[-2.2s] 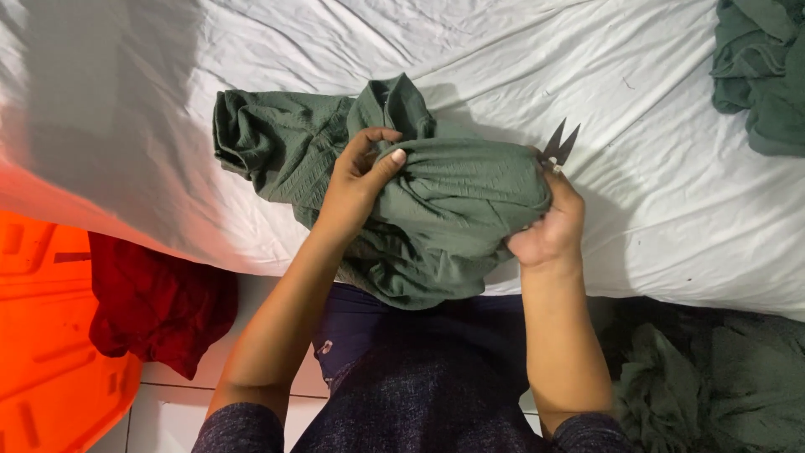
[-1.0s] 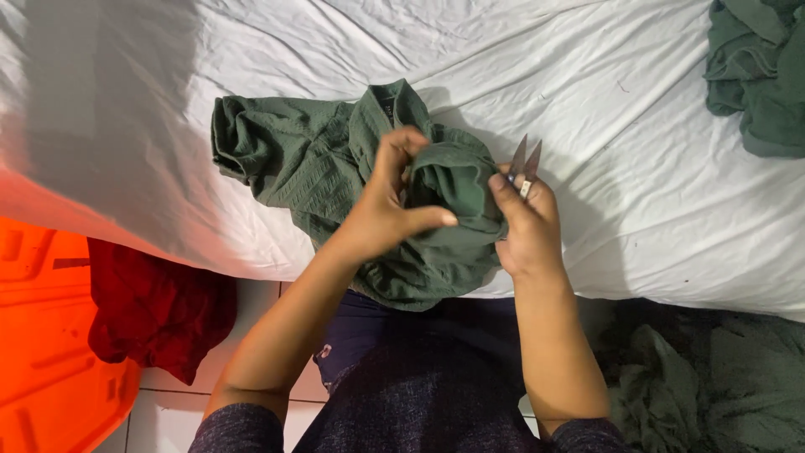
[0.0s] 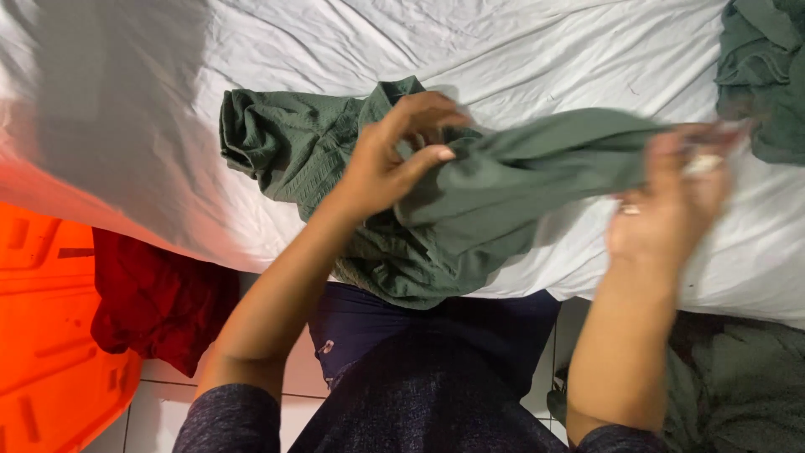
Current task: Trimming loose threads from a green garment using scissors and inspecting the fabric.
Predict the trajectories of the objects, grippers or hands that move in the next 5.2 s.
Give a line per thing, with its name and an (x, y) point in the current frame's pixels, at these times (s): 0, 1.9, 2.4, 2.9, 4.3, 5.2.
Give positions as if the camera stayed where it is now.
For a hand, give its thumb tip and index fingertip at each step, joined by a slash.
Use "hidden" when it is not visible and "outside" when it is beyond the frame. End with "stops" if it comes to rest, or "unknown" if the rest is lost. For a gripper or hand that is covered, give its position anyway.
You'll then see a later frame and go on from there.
green textured garment: (434, 195) (463, 41) (481, 50) (478, 37) (449, 2) (422, 176)
small thread snip scissors: (714, 148) hidden hidden outside hidden (537, 155)
right hand: (672, 136)/(727, 117) outside (576, 27)/outside outside unknown

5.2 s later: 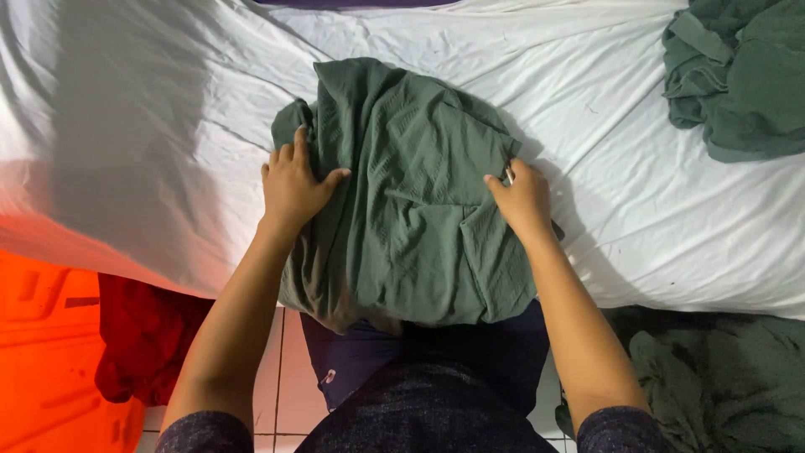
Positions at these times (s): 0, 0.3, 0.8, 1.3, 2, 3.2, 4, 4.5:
green textured garment: (405, 201) (405, 202) (384, 125) (366, 90) (399, 161) (396, 161) (395, 167) (391, 154)
small thread snip scissors: (509, 174) (522, 164) (693, 72) outside (495, 188) (462, 160) (520, 247) (487, 183)
left hand: (349, 173)/(300, 130) (325, 163)/(310, 160) (127, 28)/(138, 49) (5, 46)/outside (392, 219)/(393, 183) (395, 203)/(388, 183) (342, 214)/(334, 185) (291, 182)/(294, 178)
right hand: (487, 177)/(504, 179) (493, 171)/(509, 162) (624, 71)/(656, 68) outside (485, 193)/(484, 189) (454, 156)/(458, 161) (491, 249)/(492, 251) (476, 184)/(480, 177)

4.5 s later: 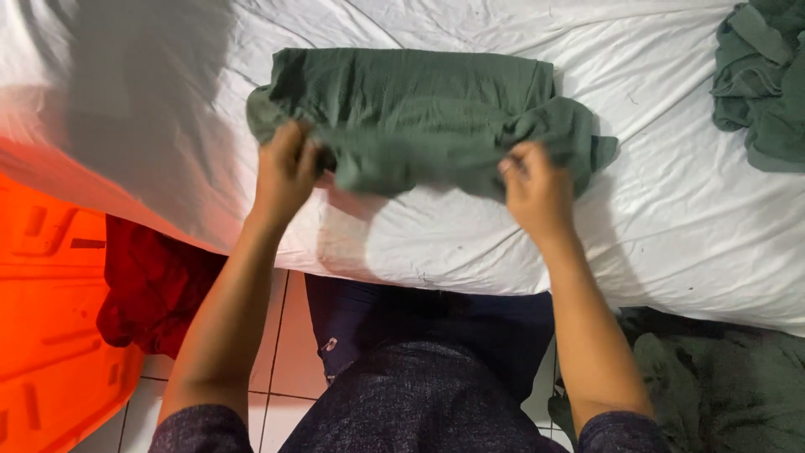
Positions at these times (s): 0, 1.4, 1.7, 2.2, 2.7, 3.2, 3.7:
green textured garment: (421, 123) (436, 100) (432, 104) (434, 105) (434, 124) stops
small thread snip scissors: (518, 165) hidden (449, 181) (436, 184) (455, 194) (405, 153) hidden
left hand: (315, 142)/(319, 138) (359, 89)/(329, 58) (348, 129)/(347, 113) (361, 89)/(372, 91) (366, 122)/(357, 113) (353, 142)/(353, 115) (369, 209)/(381, 162)
right hand: (506, 165)/(511, 158) (477, 134)/(483, 134) (450, 173)/(445, 167) (452, 170)/(442, 174) (453, 197)/(440, 174) (411, 156)/(410, 149) (450, 247)/(442, 245)

